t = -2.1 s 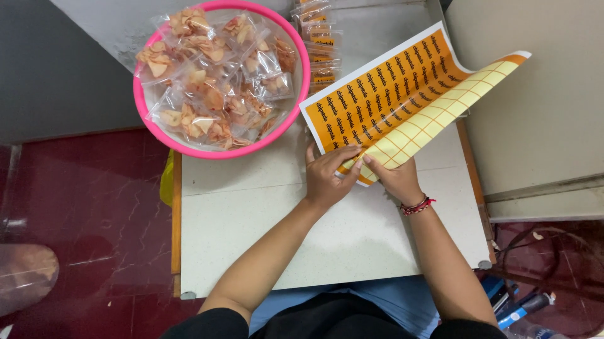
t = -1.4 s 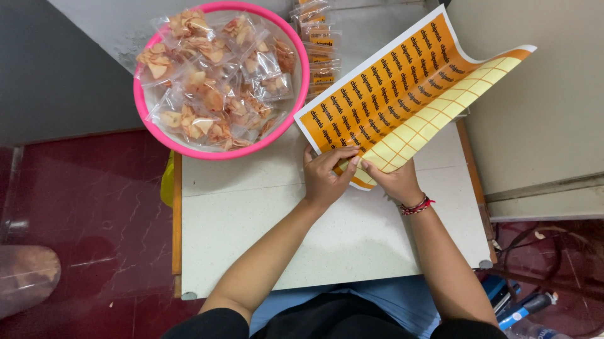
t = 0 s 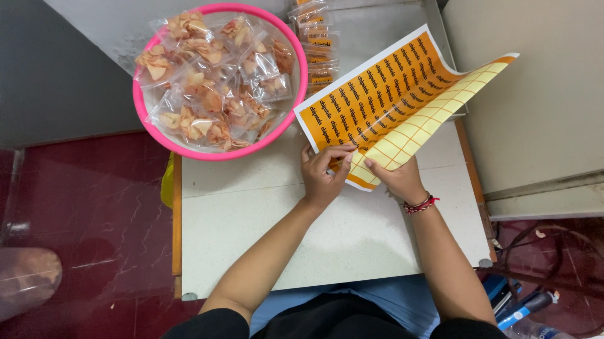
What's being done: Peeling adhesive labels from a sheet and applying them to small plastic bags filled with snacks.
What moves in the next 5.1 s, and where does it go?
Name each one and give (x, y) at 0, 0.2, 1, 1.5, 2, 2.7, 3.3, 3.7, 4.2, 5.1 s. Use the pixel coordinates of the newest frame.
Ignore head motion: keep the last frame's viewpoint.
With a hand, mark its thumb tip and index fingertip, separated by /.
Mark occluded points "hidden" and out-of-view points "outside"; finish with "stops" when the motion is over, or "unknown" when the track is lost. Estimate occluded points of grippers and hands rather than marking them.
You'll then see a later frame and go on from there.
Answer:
orange label sheet: (401, 108) (401, 109) (423, 102) (431, 94) stops
small orange label: (345, 154) (345, 154) (333, 152) (333, 152) (339, 154) (348, 156) (356, 159) (333, 153) (217, 79) (169, 97)
small orange label: hidden hidden (433, 130) (454, 123) stops
left hand: (351, 154)/(349, 157) (350, 154)/(349, 156) (334, 156)/(332, 154) (331, 149)/(322, 156) (337, 152)/(325, 157) (338, 160)/(346, 152) (331, 182)/(354, 153) (311, 150)/(330, 142) (328, 154)/(336, 153) (315, 147)/(329, 137)
right hand: (366, 162)/(378, 137) (367, 163)/(378, 135) (455, 132)/(469, 123) (346, 162)/(344, 158) (349, 162)/(344, 153) (353, 162)/(347, 155) (359, 161)/(363, 162) (333, 168)/(337, 160) (247, 130)/(217, 93) (207, 127)/(174, 110)

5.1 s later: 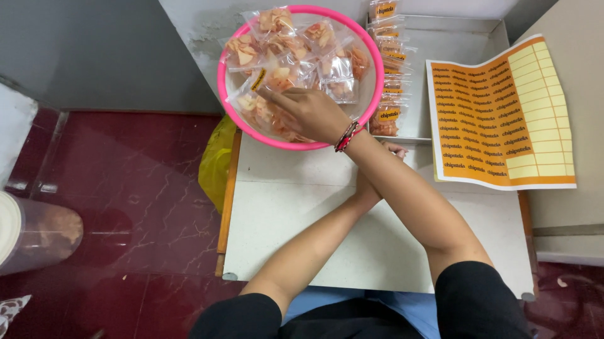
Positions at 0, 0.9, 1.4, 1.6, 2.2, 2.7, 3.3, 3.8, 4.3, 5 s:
small orange label: (259, 80) (419, 124) (431, 144) (424, 147) (409, 151) (409, 155) (405, 154) stops
small clear bag of chips: (257, 105) (386, 138) (392, 146) (393, 149) (403, 158) stops
left hand: (377, 151)/(389, 144) (380, 144)/(379, 137) (394, 145)/(391, 142) (393, 148)/(392, 141) (401, 157)/(402, 153) (398, 160)/(399, 153) (395, 158)/(396, 156) (403, 156)/(400, 157) stops
right hand: (283, 114)/(261, 92) (398, 154)/(415, 128) (432, 146)/(436, 152) (427, 149)/(433, 156) (416, 150)/(421, 155) (416, 156)/(421, 157) (413, 154)/(419, 158) stops

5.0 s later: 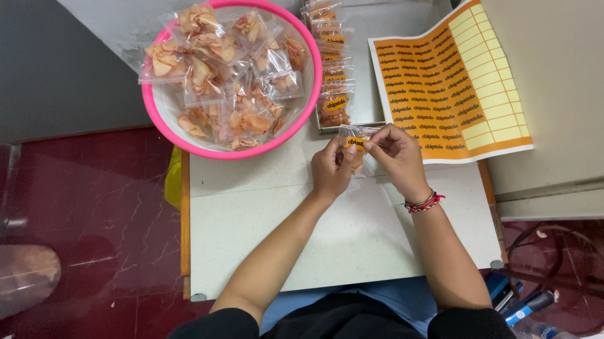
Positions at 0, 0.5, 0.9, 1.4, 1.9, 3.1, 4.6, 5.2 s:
small orange label: (357, 143) (356, 143) (356, 142) (356, 142) (357, 141) (360, 140) stops
small clear bag of chips: (357, 151) (356, 150) (356, 151) (355, 150) (357, 150) (360, 150) (369, 151) (365, 151)
left hand: (353, 145)/(351, 151) (352, 144)/(350, 151) (347, 143)/(350, 152) (341, 141)/(348, 155) (343, 143)/(349, 148) (342, 141)/(350, 161) (353, 141)/(358, 161) (351, 140)/(356, 161)
right hand: (364, 143)/(371, 146) (365, 142)/(371, 145) (363, 142)/(371, 145) (364, 142)/(371, 142) (366, 141)/(376, 140) (372, 136)/(370, 131) (381, 131)/(375, 136) (372, 135)/(370, 137)

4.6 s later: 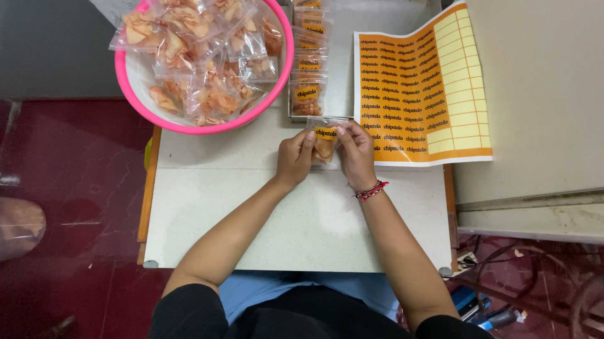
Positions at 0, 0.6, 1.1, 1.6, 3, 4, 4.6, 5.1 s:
small orange label: (326, 133) (323, 133) (321, 131) (319, 129) (320, 131) (318, 131) (310, 91) (312, 96)
small clear bag of chips: (325, 142) (322, 142) (320, 141) (319, 139) (320, 141) (316, 136) (307, 96) (308, 100)
left hand: (310, 130)/(317, 151) (309, 129)/(315, 151) (306, 128)/(311, 151) (301, 128)/(312, 150) (315, 132)/(316, 147) (284, 126)/(308, 132) (320, 143)/(321, 146) (321, 142)/(320, 146)
right hand: (335, 123)/(330, 127) (330, 127)/(329, 128) (323, 130)/(325, 126) (330, 126)/(326, 122) (339, 128)/(329, 127) (312, 143)/(324, 137) (302, 104)/(314, 91) (304, 110)/(320, 92)

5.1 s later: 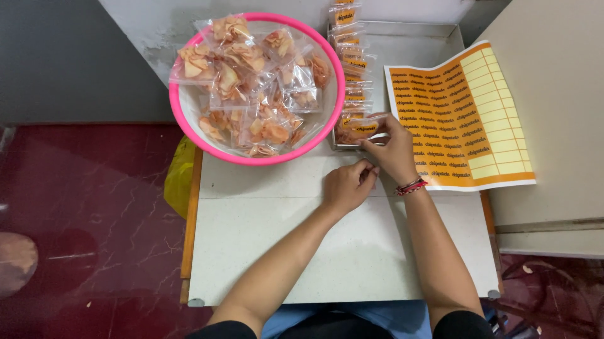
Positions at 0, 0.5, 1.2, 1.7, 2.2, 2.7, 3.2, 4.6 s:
orange label sheet: (457, 122) (457, 122) (457, 122) (457, 122) (457, 122) (457, 122) (457, 122) (428, 118)
small orange label: (478, 153) (478, 153) (478, 153) (478, 153) (478, 153) (478, 153) (478, 153) (437, 150)
left hand: (375, 171)/(372, 174) (373, 171)/(368, 176) (373, 171)/(373, 175) (370, 164)/(366, 174) (371, 165)/(365, 174) (371, 164)/(366, 173) (372, 170)/(368, 173) (371, 169)/(363, 160)
right hand: (355, 140)/(370, 123) (349, 141)/(369, 129) (406, 81)/(401, 71) (382, 54)/(362, 51) (389, 33)/(364, 36) (399, 31)/(370, 31) (400, 161)/(408, 133) (446, 167)/(459, 151)

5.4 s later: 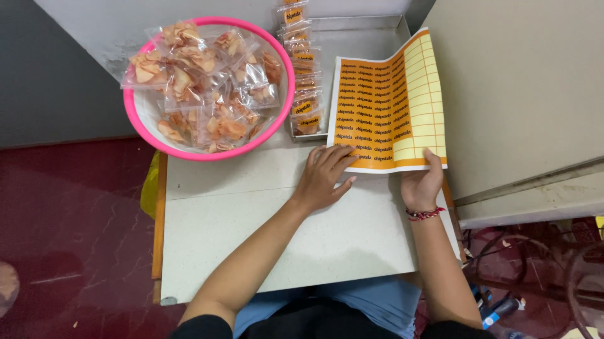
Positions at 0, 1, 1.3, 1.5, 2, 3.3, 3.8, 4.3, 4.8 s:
orange label sheet: (389, 111) (398, 97) (410, 99) (409, 100) (405, 101) (401, 105) (398, 104) (393, 109) (393, 109)
small orange label: (403, 136) hidden hidden hidden hidden (382, 145) (381, 144) (392, 153) (397, 156)
left hand: (354, 177)/(358, 159) (399, 158)/(396, 133) (394, 159)/(397, 136) (392, 159)/(397, 137) (391, 153)/(393, 137) (383, 147)/(380, 137) (376, 144)/(374, 130) (389, 156)/(376, 148) (395, 163)/(385, 158)
right hand: (424, 146)/(427, 137) (408, 147)/(407, 141) (395, 154)/(399, 147) (394, 153)/(398, 146) (394, 152)/(399, 143) (401, 148)/(406, 141) (409, 150)/(412, 147) (395, 158)/(395, 163) (403, 154)/(397, 163)

